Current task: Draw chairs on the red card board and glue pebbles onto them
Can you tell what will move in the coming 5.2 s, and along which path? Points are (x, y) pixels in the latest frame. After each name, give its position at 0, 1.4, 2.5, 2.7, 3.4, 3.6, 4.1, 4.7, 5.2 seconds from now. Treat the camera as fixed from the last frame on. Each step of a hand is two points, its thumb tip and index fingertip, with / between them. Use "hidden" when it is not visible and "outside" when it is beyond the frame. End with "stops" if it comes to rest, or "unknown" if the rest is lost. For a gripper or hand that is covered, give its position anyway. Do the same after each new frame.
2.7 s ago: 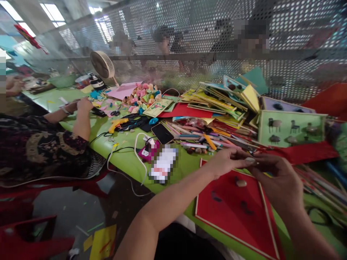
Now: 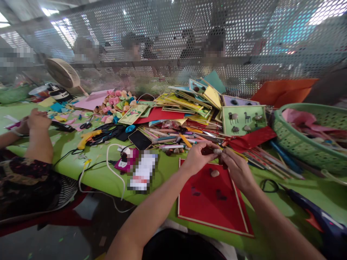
left hand: (224, 155)/(219, 150) (220, 149)/(218, 147) (222, 153)/(214, 148) (225, 155)/(214, 150) (223, 152)/(217, 150) (221, 153)/(215, 149) (219, 151)/(215, 149) (220, 151)/(216, 149) (223, 153)/(218, 151)
right hand: (220, 154)/(223, 163) (221, 153)/(224, 156) (217, 156)/(218, 149) (218, 156)/(219, 150) (219, 156)/(222, 150) stops

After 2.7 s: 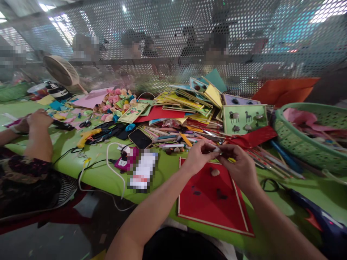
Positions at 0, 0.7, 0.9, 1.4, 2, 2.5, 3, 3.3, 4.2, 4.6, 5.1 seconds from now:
small pale grey pebble: (217, 151) (221, 151) (219, 152) (220, 150) (221, 151) (218, 152) (204, 144) (195, 158) (196, 163) (196, 163) (197, 169)
left hand: (225, 154)/(214, 149) (223, 152)/(218, 149) (222, 152)/(216, 148) (220, 150)/(216, 148) (221, 151)/(216, 148) (224, 153)/(219, 150) (211, 144)/(208, 140) (200, 162)/(194, 155) (200, 168)/(191, 160) (198, 168)/(194, 160) (198, 171)/(198, 167)
right hand: (218, 155)/(219, 149) (220, 155)/(223, 150) (218, 155)/(222, 150) (218, 154)/(223, 149) (218, 154)/(222, 150) (220, 155)/(222, 152) (224, 153)/(226, 153) (225, 152)/(228, 153) (228, 153)/(230, 154) (229, 153)/(230, 154) (231, 152)/(232, 154)

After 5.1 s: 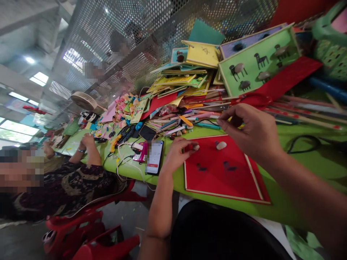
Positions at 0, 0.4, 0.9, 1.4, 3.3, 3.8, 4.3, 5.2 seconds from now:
small pale grey pebble: (196, 147) (197, 148) (197, 148) (196, 148) (182, 142) (182, 145) (181, 147) (180, 147)
dark blue hot glue gun: hidden hidden hidden hidden outside (332, 169) (240, 164) (227, 159)
left hand: (198, 149)/(199, 145) (199, 149)/(200, 147) (199, 151)/(200, 146) (188, 142)/(191, 140) (180, 145)/(186, 135) (181, 150)/(188, 138) (177, 152)/(188, 140) (176, 151)/(188, 140)
right hand: (222, 121)/(223, 122) (221, 122)/(221, 124) (222, 122)/(222, 123) (228, 115)/(232, 114) outside (318, 175)/(306, 171) (233, 170)/(239, 166) (221, 166)/(235, 170)

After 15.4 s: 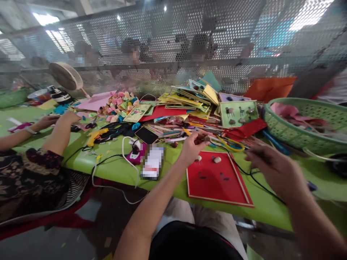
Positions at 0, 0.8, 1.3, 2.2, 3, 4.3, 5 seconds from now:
tiny dark pebble: (209, 137) (213, 147) (209, 146) (210, 146) (216, 146) (208, 148) (210, 148)
left hand: (210, 142)/(210, 136) (215, 150)/(215, 145) (212, 142)/(213, 149) (210, 148)/(213, 144) (214, 152)/(217, 144) (210, 148)/(209, 148) (211, 147)/(210, 149)

